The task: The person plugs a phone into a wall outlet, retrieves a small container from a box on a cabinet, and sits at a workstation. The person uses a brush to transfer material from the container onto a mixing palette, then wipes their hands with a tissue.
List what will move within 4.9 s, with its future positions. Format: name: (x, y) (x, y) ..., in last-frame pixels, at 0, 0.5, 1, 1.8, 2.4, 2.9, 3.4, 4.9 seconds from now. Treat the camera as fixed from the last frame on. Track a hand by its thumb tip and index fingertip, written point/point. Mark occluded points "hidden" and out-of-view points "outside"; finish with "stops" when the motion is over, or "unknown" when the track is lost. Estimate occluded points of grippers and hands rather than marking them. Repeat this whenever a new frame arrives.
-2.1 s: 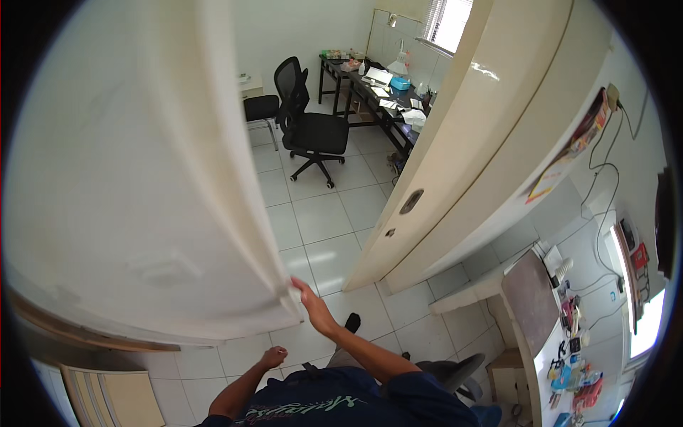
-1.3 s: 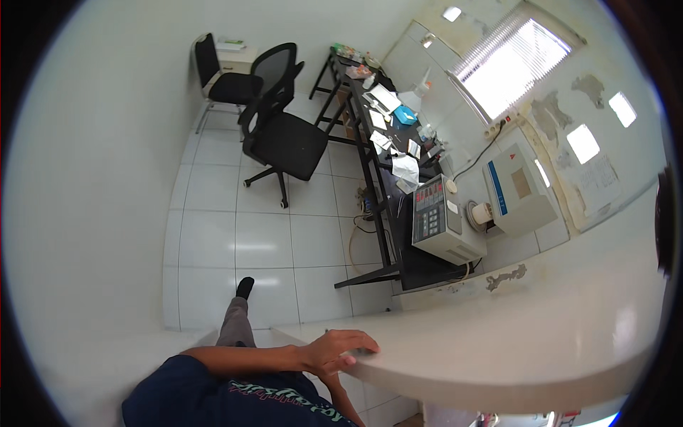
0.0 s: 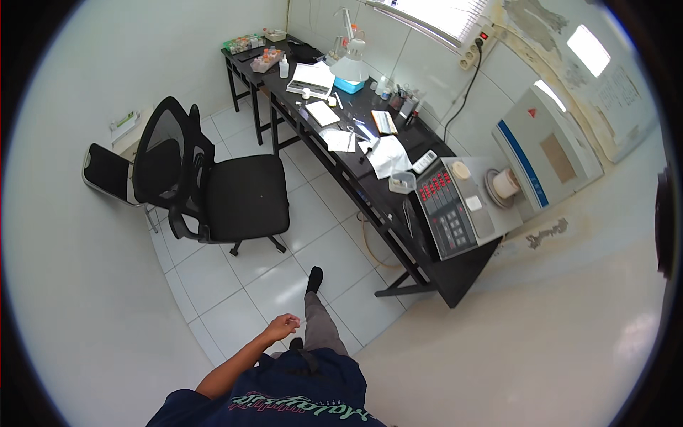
left hand: (298, 322)/(299, 321) (252, 283)/(253, 286) (241, 10)/outside outside (280, 35)/(281, 29) (284, 41)/(287, 40) (293, 54)/(294, 56) (303, 45)/(300, 46)
right hand: (372, 401)/(376, 404) (370, 324)/(373, 328) (363, 297)/(364, 301) (343, 206)/(346, 210) (327, 115)/(333, 119) (302, 53)/(307, 51) (311, 59)/(315, 54) (313, 48)/(314, 50)

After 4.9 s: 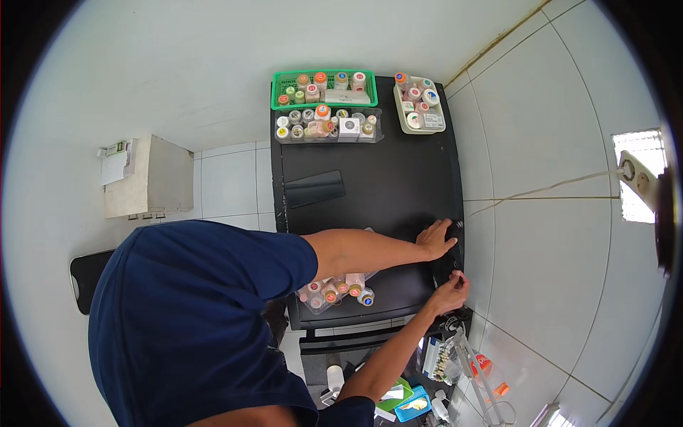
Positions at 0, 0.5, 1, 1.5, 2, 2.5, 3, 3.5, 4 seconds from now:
black waist bag: (445, 257) (441, 266) (436, 270) (432, 271) (434, 275) (438, 278) (439, 273) (445, 279) (444, 266)
white charger with cable: hidden hidden (444, 272) (436, 274) (475, 317) (498, 349) (419, 372) (426, 309) (419, 303)
left hand: (455, 238)/(448, 225) (440, 262)/(446, 258) (427, 254)/(437, 257) (420, 259)/(429, 261) (427, 255)/(438, 254) (434, 250)/(442, 248) (461, 268)/(470, 269) (464, 271)/(466, 272) (451, 251)/(454, 253)
right hand: (457, 273)/(456, 276) (455, 269)/(454, 270) (460, 298)/(461, 294) (437, 284)/(444, 280) (501, 360)/(491, 356) (524, 420)/(509, 416) (480, 396)/(476, 389) (468, 294)/(462, 297) (466, 271)/(468, 268)

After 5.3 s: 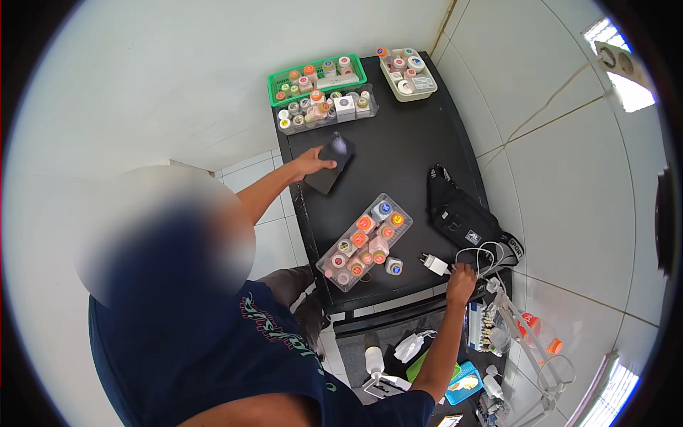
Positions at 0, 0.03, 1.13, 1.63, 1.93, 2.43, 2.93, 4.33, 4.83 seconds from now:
white charger with cable: (459, 262) (459, 260) (455, 258) (453, 257) (450, 259) (453, 247) (468, 264) outside outside
black smartphone: (330, 162) (329, 160) (475, 201) (475, 202) (472, 203) (482, 179) (477, 95) hidden hidden
left hand: (330, 163)/(324, 147) (334, 159)/(331, 148) (471, 167)/(486, 191) (481, 172)/(488, 196) (483, 180)/(486, 198) (490, 151)/(496, 173) (447, 45)/(487, 71) unknown
right hand: (454, 265)/(456, 261) (455, 266)/(456, 263) (478, 246)/(483, 243) (477, 246)/(481, 245) (473, 245)/(477, 245) (439, 248)/(456, 265) (443, 271)/(451, 274) outside outside

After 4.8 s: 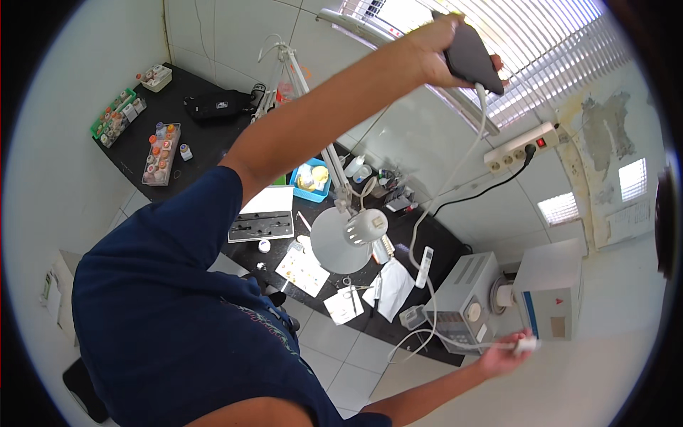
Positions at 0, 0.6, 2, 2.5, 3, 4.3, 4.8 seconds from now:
white charger with cable: (435, 320) (462, 203) (452, 194) (454, 206) (465, 215) (443, 221) (443, 221)
black smartphone: (471, 56) (465, 98) (460, 122) (485, 157) (498, 219) (413, 258) (428, 250)
left hand: (462, 17)/(480, 42) (473, 77)/(473, 93) (474, 107)/(470, 121) (490, 133)/(490, 156) (509, 212)/(496, 222) (159, 249)/(164, 235) (232, 324)/(235, 325)
right hand: (531, 351)/(529, 338) (505, 182)/(501, 187) (491, 163)/(490, 172) (517, 182)/(512, 175) (496, 228)/(496, 221) (420, 245)/(438, 244) (428, 263)/(429, 263)

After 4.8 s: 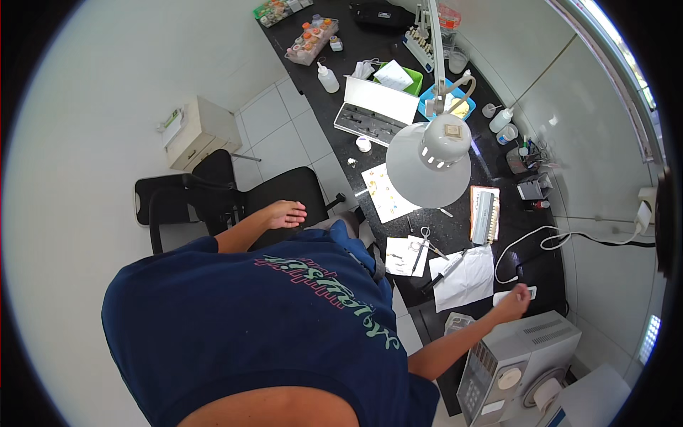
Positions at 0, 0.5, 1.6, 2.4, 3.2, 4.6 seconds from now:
white tissue: (463, 278) (464, 277) (360, 277) outside outside (217, 418)
left hand: (300, 204)/(303, 208) (304, 193)/(307, 196) (366, 248)/(396, 262) outside (150, 369)/outside (286, 307)/(360, 331)
right hand: (519, 283)/(520, 285) (463, 285)/(477, 288) (402, 328)/(427, 304) (369, 395)/(390, 363) outside outside

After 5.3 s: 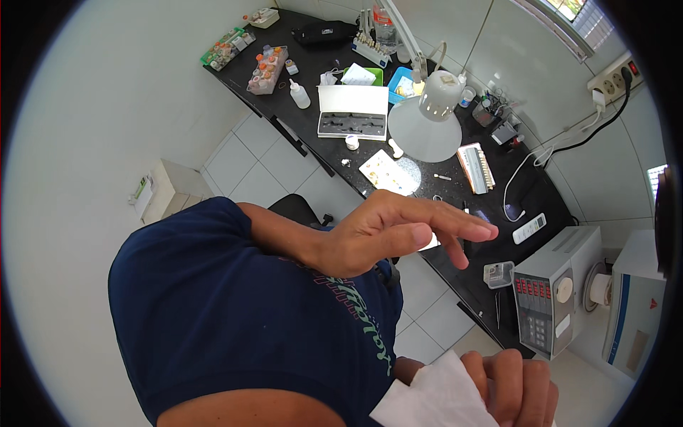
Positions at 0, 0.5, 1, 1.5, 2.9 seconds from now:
white tissue: (438, 397) (457, 373) (462, 378) hidden (518, 241)
left hand: (425, 230)/(479, 229) (417, 210)/(468, 209) (407, 147)/(440, 136) (457, 118)/(459, 74) (369, 201)/(377, 186)
right hand: outside (541, 384)/(528, 380) outside/(589, 412) (538, 412)/(579, 401) (517, 234)/(522, 241)

